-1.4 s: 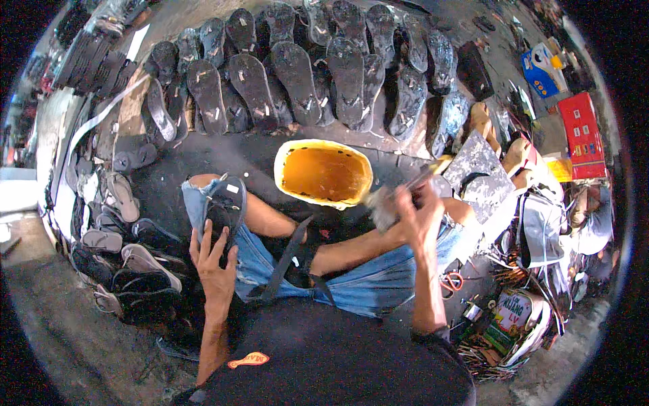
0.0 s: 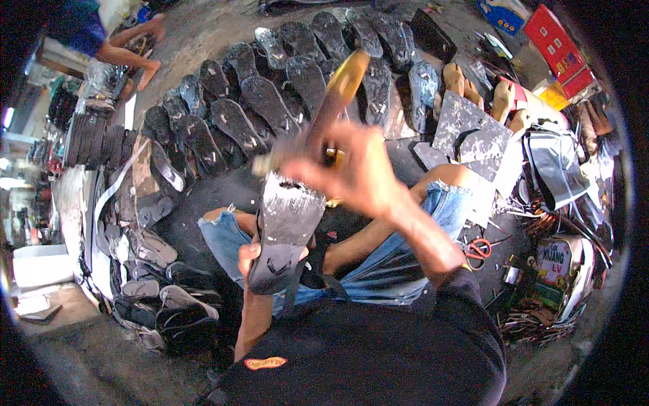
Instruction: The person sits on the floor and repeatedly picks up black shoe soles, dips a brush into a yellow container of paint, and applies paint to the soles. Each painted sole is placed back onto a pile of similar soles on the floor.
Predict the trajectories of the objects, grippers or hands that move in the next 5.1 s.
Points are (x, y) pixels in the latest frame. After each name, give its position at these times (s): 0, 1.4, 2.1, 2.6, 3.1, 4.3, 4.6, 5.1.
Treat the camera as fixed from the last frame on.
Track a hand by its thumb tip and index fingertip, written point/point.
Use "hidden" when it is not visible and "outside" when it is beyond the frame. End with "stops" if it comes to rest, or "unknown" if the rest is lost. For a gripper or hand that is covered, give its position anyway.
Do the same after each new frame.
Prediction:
wide paint brush with wooden handle: (316, 120) (289, 230) (435, 79) (451, 120) (438, 115) (340, 125) (291, 219) (346, 140)
black flip-flop sole: (287, 223) (277, 148) (279, 158) (364, 82) (359, 84) stops
black flip-flop sole: (154, 210) (154, 210) (154, 210) (154, 210) (156, 209) (250, 208) (263, 205) (286, 191)
left hand: (252, 243)/(287, 220) (251, 185)/(276, 172) (233, 183)/(263, 159) (356, 89)/(352, 83) (180, 210)/(171, 207) (230, 231)/(258, 210) (234, 235)/(268, 218) (261, 228)/(285, 213)
right hand: (302, 152)/(320, 130) (293, 238)/(306, 231) (403, 84)/(415, 95) (432, 109)/(435, 111) (419, 120)/(426, 117) (318, 154)/(327, 136) (275, 224)/(282, 211) (304, 175)/(310, 162)

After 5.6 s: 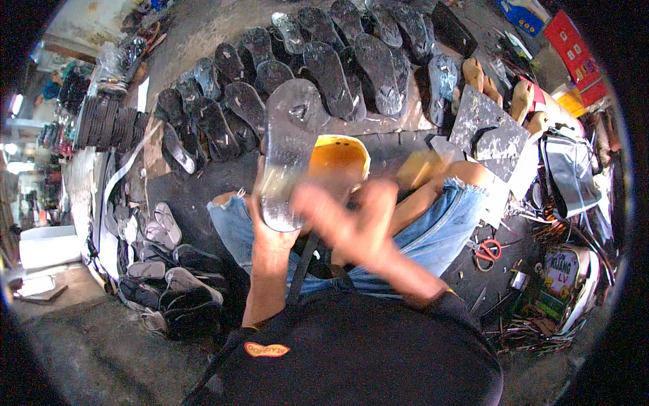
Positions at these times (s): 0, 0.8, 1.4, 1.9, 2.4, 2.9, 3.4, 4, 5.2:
wide paint brush with wooden handle: (355, 183) (463, 82) (480, 116) (470, 107) (350, 159) (417, 156) (306, 142) (374, 91) (310, 218)
black flip-flop sole: (289, 154) (274, 107) (411, 79) (415, 84) stops
flip-flop with pinkish top and black sole: (163, 225) (163, 225) (163, 225) (170, 214) (150, 227) (220, 203) (274, 207) (291, 193) (296, 147)
left hand: (249, 190)/(278, 166) (257, 133)/(273, 114) (412, 98)/(414, 93) (182, 211)/(172, 212) (160, 228)/(154, 228) (244, 232)/(236, 211) (247, 221)/(281, 208) (268, 213)/(294, 203) (279, 168)/(296, 160)
right hand: (299, 208)/(318, 206) (438, 80)/(451, 85) (485, 109)/(483, 110) (443, 102)/(452, 102) (355, 155)/(361, 150) (406, 151)/(408, 143) (281, 159)/(300, 148) (329, 123)/(346, 113) (300, 201)/(311, 200)

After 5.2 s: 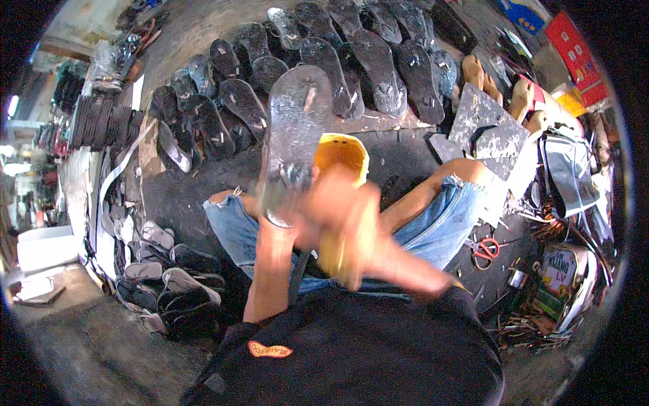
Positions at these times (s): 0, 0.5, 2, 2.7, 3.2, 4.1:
wide paint brush with wooden handle: (309, 218) (352, 174) (353, 147) (385, 177) (289, 107) (353, 158)
flip-flop with pinkish top and black sole: (294, 144) (306, 168) (208, 125) stops
flip-flop with pinkish top and black sole: (151, 322) (151, 322) (151, 327) (227, 227) (281, 203) (280, 169)
left hand: (276, 165)/(294, 157) (268, 197)/(289, 183) (150, 320)/(157, 334) (245, 253)/(235, 232) (255, 221)/(286, 199) (252, 187)/(276, 167)
right hand: (299, 201)/(310, 199) (337, 165)/(357, 157) (351, 157)/(360, 144) (392, 163)/(392, 160) (267, 162)/(289, 142) (296, 215)/(307, 197)

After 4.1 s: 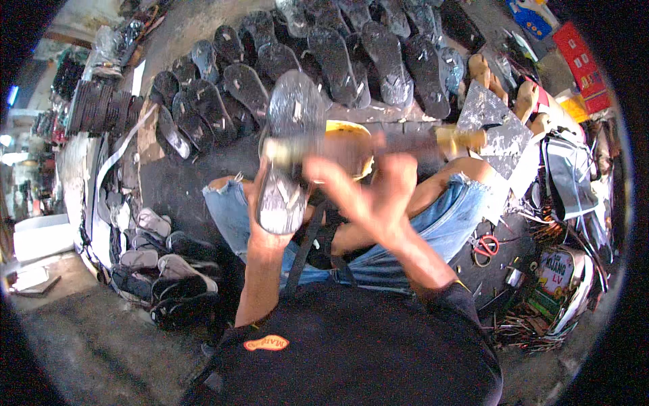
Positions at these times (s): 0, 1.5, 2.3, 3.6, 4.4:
wide paint brush with wooden handle: (365, 145) (397, 85) hidden (407, 164) (344, 102)
flip-flop with pinkish top and black sole: (289, 152) (115, 83) (154, 107) (148, 110) (148, 110)
dark flip-flop sole: hidden hidden hidden (134, 196) (270, 172)
left hand: (257, 171)/(282, 152) (127, 105)/(133, 96) (155, 116)/(154, 119) (145, 208)/(144, 210) (241, 192)/(273, 172)
right hand: (304, 201)/(316, 182) (370, 95)/(378, 92) (395, 51)/(425, 61) (410, 152)/(414, 154) (327, 135)/(336, 120)

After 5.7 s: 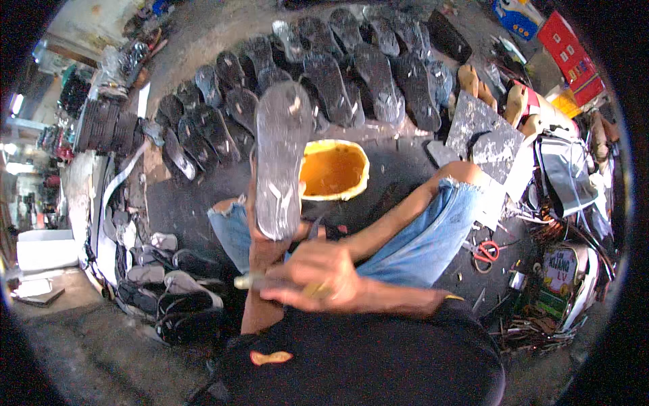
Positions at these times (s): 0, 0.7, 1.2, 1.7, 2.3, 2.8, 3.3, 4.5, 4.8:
wide paint brush with wooden handle: (284, 283) (382, 77) (285, 266) (396, 128) (411, 103) (347, 161) (387, 181) (329, 114) (291, 243)
dark flip-flop sole: (281, 159) (289, 167) (278, 145) (110, 169) (159, 176) stops
flip-flop with pinkish top and black sole: (163, 242) (163, 242) (163, 242) (163, 242) (163, 242) (157, 244) (195, 217) (285, 208) (283, 163)
left hand: (256, 186)/(280, 170) (265, 188)/(288, 173) (269, 165)/(283, 144) (114, 182)/(117, 172) (164, 205)/(160, 202) (153, 241)/(157, 241) (219, 253)/(209, 245) (244, 241)/(281, 211) (259, 194)/(273, 176)
right hand: (285, 250)/(294, 239) (338, 112)/(351, 103) (280, 254)/(283, 237) (366, 146)/(371, 140) (382, 113)/(398, 118) (341, 168)/(345, 159) (384, 180)/(393, 177) (305, 145)/(323, 122) (288, 251)/(295, 232)

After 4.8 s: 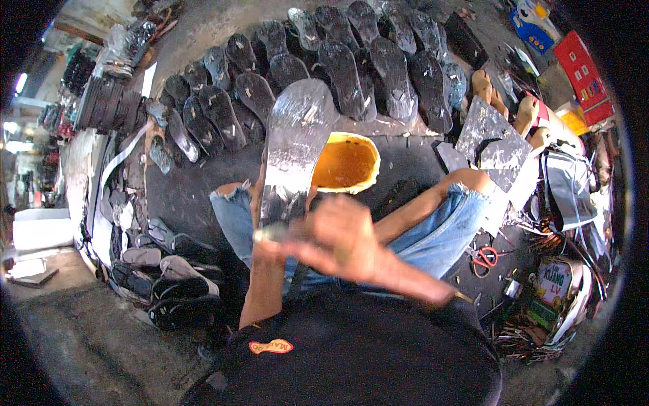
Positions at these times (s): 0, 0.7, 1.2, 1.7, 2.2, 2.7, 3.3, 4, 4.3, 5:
wide paint brush with wooden handle: (299, 235) (363, 155) (287, 267) (379, 131) (393, 100) (401, 49) (351, 144) (390, 183) (349, 121) (377, 74)
flip-flop with pinkish top and black sole: (294, 152) (293, 135) (281, 141) (274, 165) (141, 178) (148, 177) stops
black flip-flop sole: (182, 289) (182, 289) (182, 289) hidden hidden hidden (179, 292) (242, 221) (265, 185) (303, 201)
left hand: (266, 182)/(281, 165) (266, 162)/(278, 143) (283, 161)/(269, 137) (272, 196)/(278, 166) (142, 187)/(141, 183) (132, 205)/(132, 209) (170, 285)/(177, 294) (258, 260)/(254, 237) (242, 203)/(271, 185) (251, 221)/(294, 207)
right hand: (295, 244)/(304, 225) (321, 165)/(330, 164) (280, 258)/(292, 243) (346, 139)/(361, 136) (368, 107)/(383, 107) (371, 64)/(384, 69) (346, 153)/(352, 145) (387, 180)/(389, 178) (322, 153)/(331, 132) (349, 94)/(367, 84)

